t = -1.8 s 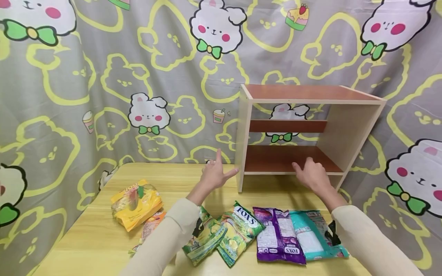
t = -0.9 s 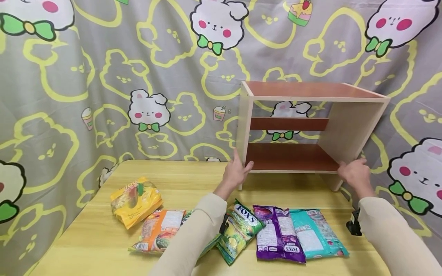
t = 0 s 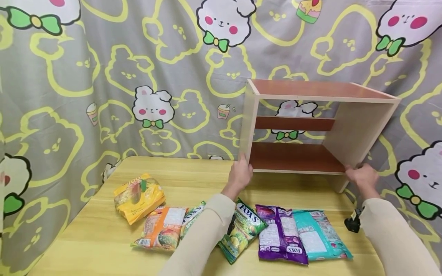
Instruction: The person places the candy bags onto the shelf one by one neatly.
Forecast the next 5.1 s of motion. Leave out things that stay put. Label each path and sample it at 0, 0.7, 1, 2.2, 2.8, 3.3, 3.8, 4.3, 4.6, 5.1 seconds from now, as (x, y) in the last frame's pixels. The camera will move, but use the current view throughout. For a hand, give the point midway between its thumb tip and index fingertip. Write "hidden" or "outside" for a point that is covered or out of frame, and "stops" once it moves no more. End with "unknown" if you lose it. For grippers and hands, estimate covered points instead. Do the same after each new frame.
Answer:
small wooden shelf with red-brown boards: (311, 135) (310, 135) (310, 135) (310, 135) (309, 135) (299, 134) (276, 133) (248, 133) (239, 132) (238, 132)
left hand: (248, 160) (249, 169) (250, 170) (249, 172) (247, 172) (234, 171) (214, 171) (191, 170) (184, 170) (182, 169)
right hand: (358, 168) (357, 171) (356, 171) (356, 172) (355, 174) (344, 175) (321, 173) (297, 171) (288, 170) (286, 169)

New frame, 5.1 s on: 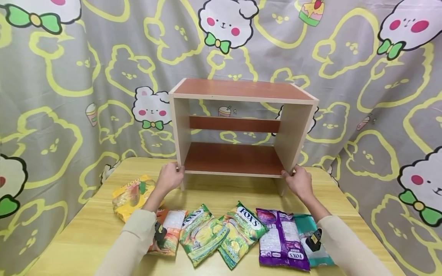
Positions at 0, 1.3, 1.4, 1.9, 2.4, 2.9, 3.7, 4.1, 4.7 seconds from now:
left hand: (182, 171) (182, 170) (182, 170) (181, 170) (183, 166) (182, 161) (181, 163) stops

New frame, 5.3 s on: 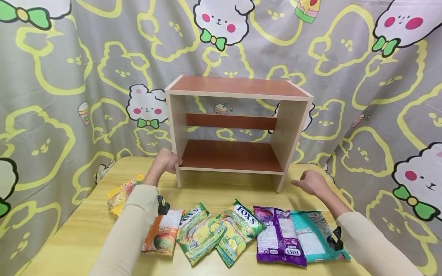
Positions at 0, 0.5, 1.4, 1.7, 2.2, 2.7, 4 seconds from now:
teal Fox's candy bag: (316, 235) (316, 235) (313, 234) (313, 231) (310, 220) hidden (310, 212)
right hand: (299, 186) (310, 201) (312, 217) (311, 215) (310, 205) unknown

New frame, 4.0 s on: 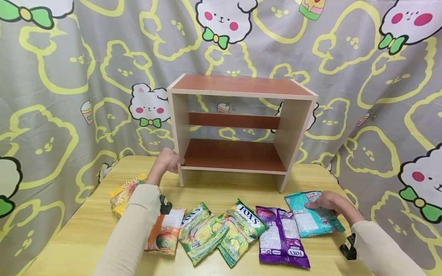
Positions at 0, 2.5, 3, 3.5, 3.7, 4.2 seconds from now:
teal Fox's candy bag: (314, 213) (319, 203) (317, 206) (314, 210) stops
right hand: (316, 205) (314, 193) unknown

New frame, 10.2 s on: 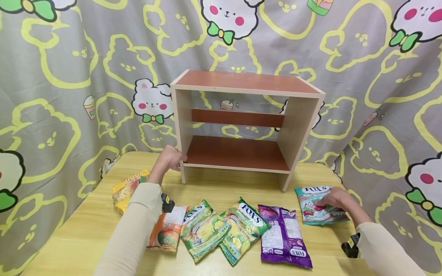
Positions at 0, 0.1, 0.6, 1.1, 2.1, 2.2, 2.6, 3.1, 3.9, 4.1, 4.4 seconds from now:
teal Fox's candy bag: hidden (319, 204) (317, 200) (315, 198) (308, 192) (307, 191) (297, 190) (287, 173) (277, 119) (279, 99) (280, 74)

